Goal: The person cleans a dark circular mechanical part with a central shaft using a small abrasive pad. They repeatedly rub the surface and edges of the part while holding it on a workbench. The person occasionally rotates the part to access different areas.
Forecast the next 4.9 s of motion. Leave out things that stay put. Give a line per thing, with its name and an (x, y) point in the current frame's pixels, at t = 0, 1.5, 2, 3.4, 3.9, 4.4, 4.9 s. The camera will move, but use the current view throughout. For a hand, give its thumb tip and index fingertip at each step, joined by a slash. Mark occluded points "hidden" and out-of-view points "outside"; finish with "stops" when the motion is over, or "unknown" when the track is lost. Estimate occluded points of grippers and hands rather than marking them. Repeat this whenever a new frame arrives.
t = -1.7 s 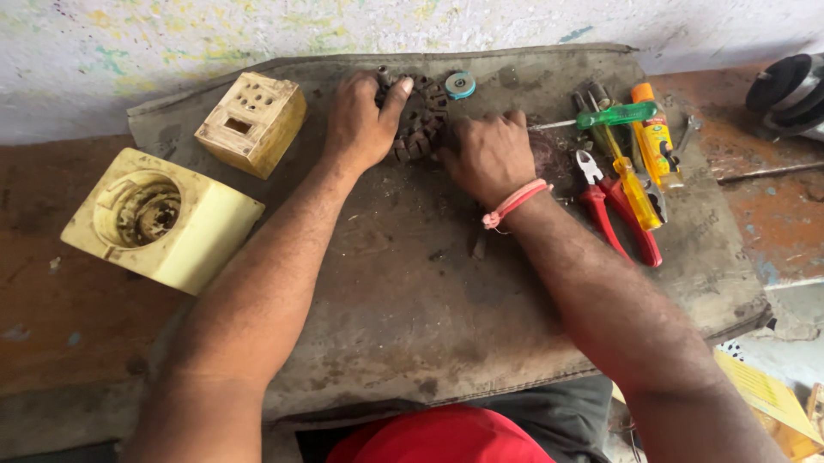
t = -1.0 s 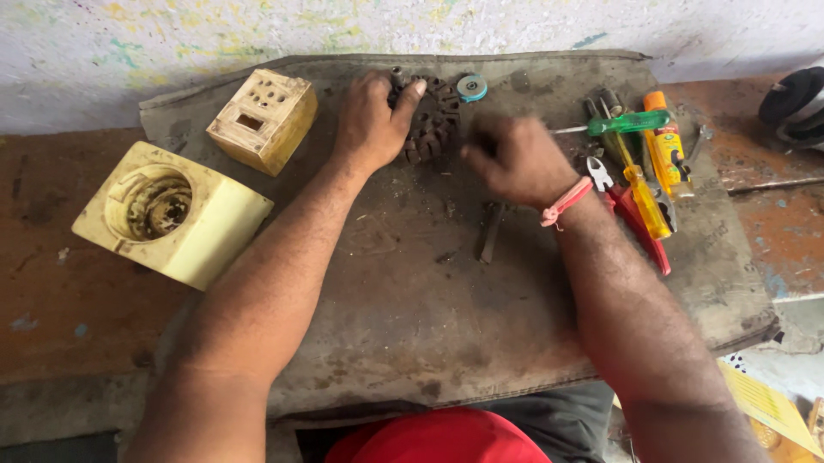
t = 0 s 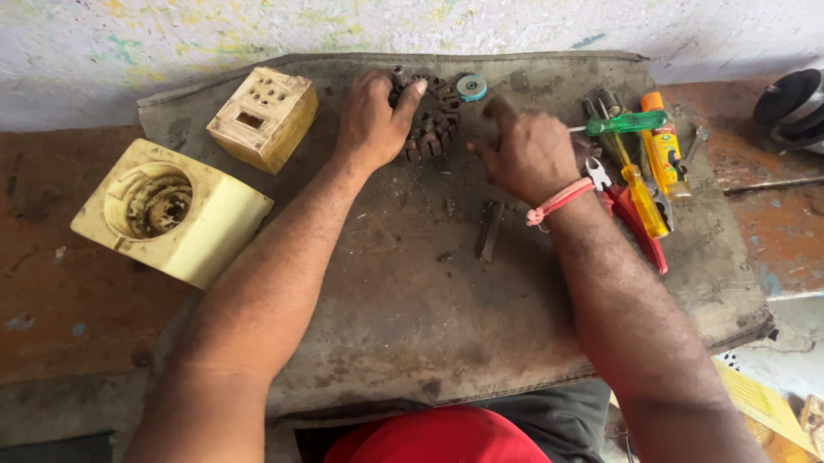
right hand: (474, 149)/(491, 124) (481, 121)/(490, 124) (467, 155)/(480, 153) (471, 122)/(474, 121) (473, 138)/(488, 125) (446, 166)/(459, 166) (481, 109)/(483, 109)

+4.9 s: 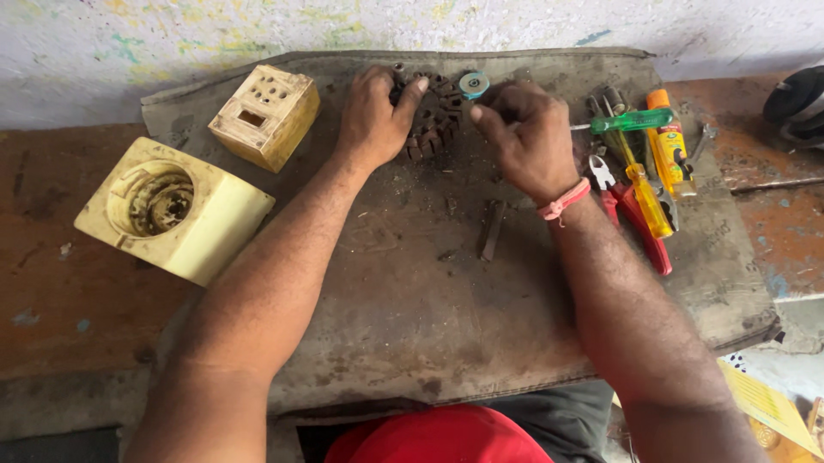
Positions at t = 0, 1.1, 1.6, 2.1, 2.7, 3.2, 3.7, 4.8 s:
right hand: (478, 108)/(480, 108) (462, 153)/(477, 132) (465, 138)/(462, 149) (468, 134)/(475, 135) (459, 127)/(467, 122) (465, 134)/(468, 128) (477, 104)/(486, 106) (445, 169)/(453, 172)

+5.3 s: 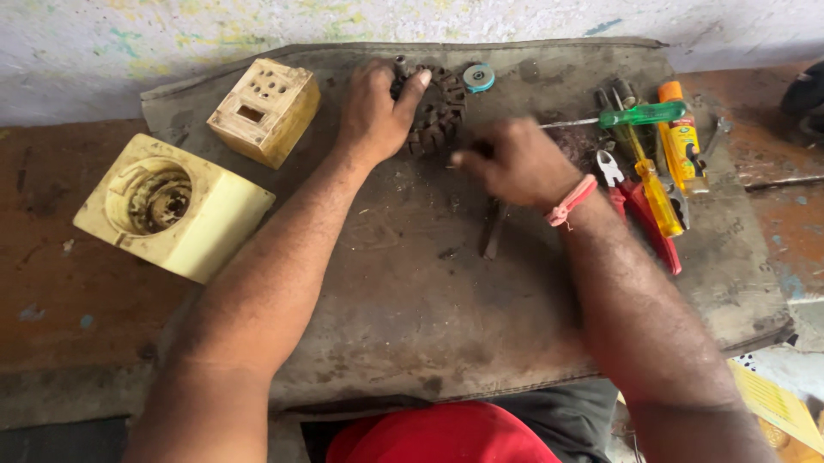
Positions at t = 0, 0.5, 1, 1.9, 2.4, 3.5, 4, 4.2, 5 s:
dark round slotted motor stator with shaft: (424, 109) (418, 110) (422, 109) (406, 109) stops
left hand: (423, 76)/(403, 88) (421, 76)/(400, 87) (423, 75)/(401, 83) (510, 169)/(504, 80) (483, 138)/(477, 79) (498, 147)/(495, 84) (492, 148)/(478, 122) (501, 146)/(477, 121) (479, 153)/(465, 128)
right hand: (458, 157)/(469, 151) (477, 119)/(481, 118) (465, 160)/(476, 152) (547, 126)/(532, 137) (526, 184)/(468, 129) (556, 155)/(482, 135) (574, 153)/(481, 136) (569, 148)/(483, 131) (579, 146)/(490, 127)

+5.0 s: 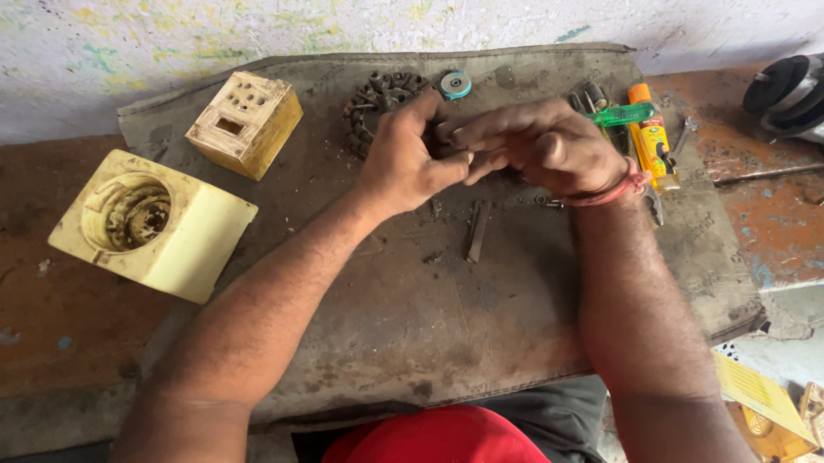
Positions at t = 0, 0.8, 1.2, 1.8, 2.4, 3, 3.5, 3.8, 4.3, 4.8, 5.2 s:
ball of reddish-brown copper wire: (533, 158) (533, 158) (533, 158) (533, 158) (533, 158) (533, 158) (527, 154) (523, 138) (473, 123) (451, 98) (439, 98)
left hand: (463, 158)/(449, 134) (451, 144)/(455, 114) (445, 131)/(442, 101) (436, 129)/(427, 133) (462, 144)/(456, 134) (459, 136)/(444, 142) (464, 133)/(471, 105) (460, 145)/(485, 99) (497, 152)/(470, 90) (472, 126)/(448, 73) (469, 124)/(444, 55)
right hand: (558, 149)/(472, 132) (498, 183)/(444, 138) (490, 189)/(436, 120) (476, 170)/(451, 128) (492, 102)/(497, 108) (547, 61)/(555, 57) (510, 177)/(514, 120) (508, 133)/(512, 111) (532, 93)/(505, 97) (448, 175)/(459, 66) (469, 163)/(462, 160)

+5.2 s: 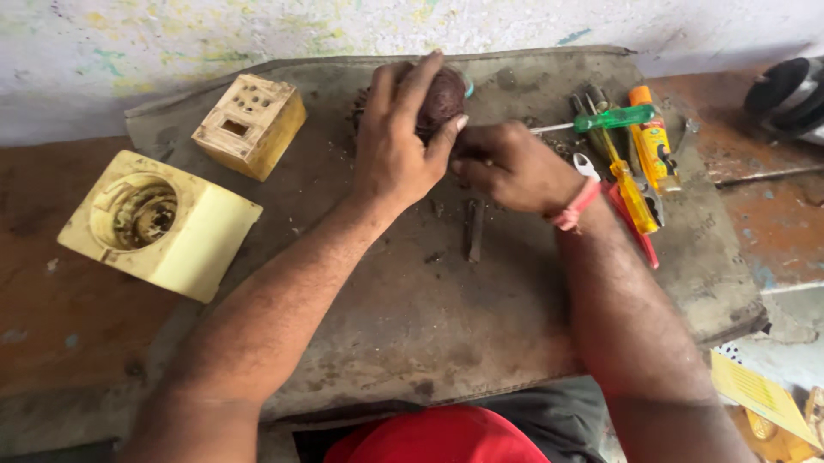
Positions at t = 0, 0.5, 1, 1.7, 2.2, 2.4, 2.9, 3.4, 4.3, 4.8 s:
ball of reddish-brown copper wire: (434, 99) (469, 116) (491, 175) (469, 103) (480, 146) (476, 152) (434, 116) (442, 139) (486, 128) (471, 109)
left hand: (464, 124)/(438, 57) (460, 150)/(454, 95) (484, 198)/(494, 148) (467, 139)/(453, 74) (515, 208)/(503, 85) (503, 197)/(491, 84) (463, 127)/(444, 96) (460, 151)/(464, 122) (510, 189)/(476, 82) (479, 127)/(457, 68)
right hand: (465, 163)/(458, 160) (474, 106)/(473, 119) (499, 98)/(501, 112) (458, 120)/(463, 54) (497, 91)/(462, 96) (491, 108)/(447, 117) (478, 114)/(444, 126) (411, 216)/(421, 80) (497, 76)/(487, 64) (545, 87)/(480, 40)

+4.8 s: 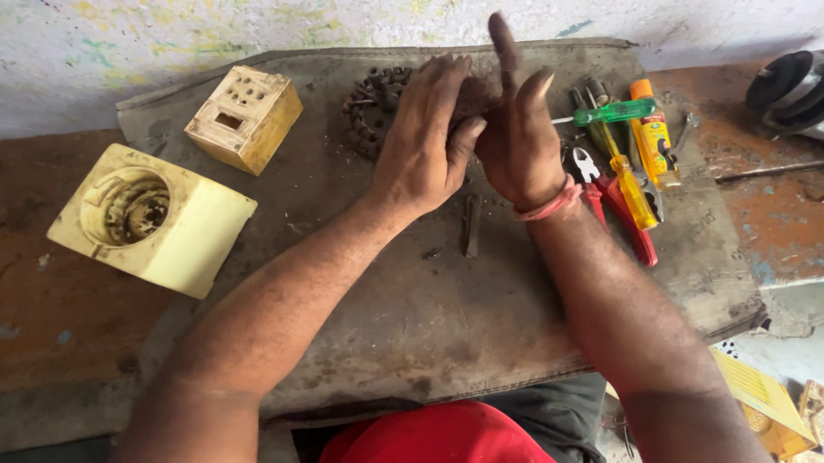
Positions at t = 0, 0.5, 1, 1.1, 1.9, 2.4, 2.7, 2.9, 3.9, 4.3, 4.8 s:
ball of reddish-brown copper wire: (471, 103) (442, 120) (471, 120) (470, 134) (469, 126) (526, 101) (518, 118) (524, 137) hidden hidden hidden
left hand: (479, 121)/(457, 60) (439, 104)/(432, 38) (496, 195)/(462, 58) (492, 193)/(483, 76) (481, 158)/(465, 87) (402, 82)/(365, 22) (393, 88)/(371, 72) (395, 87)/(377, 80) stops
right hand: (549, 79)/(481, 30) (419, 183)/(439, 61) (466, 90)/(467, 82) (471, 91)/(463, 75) (435, 176)/(452, 68) (500, 111)/(498, 105) (503, 134)/(510, 114) (502, 159)/(507, 117) (437, 151)/(436, 144) (483, 97)/(484, 99) (460, 126)/(471, 95)

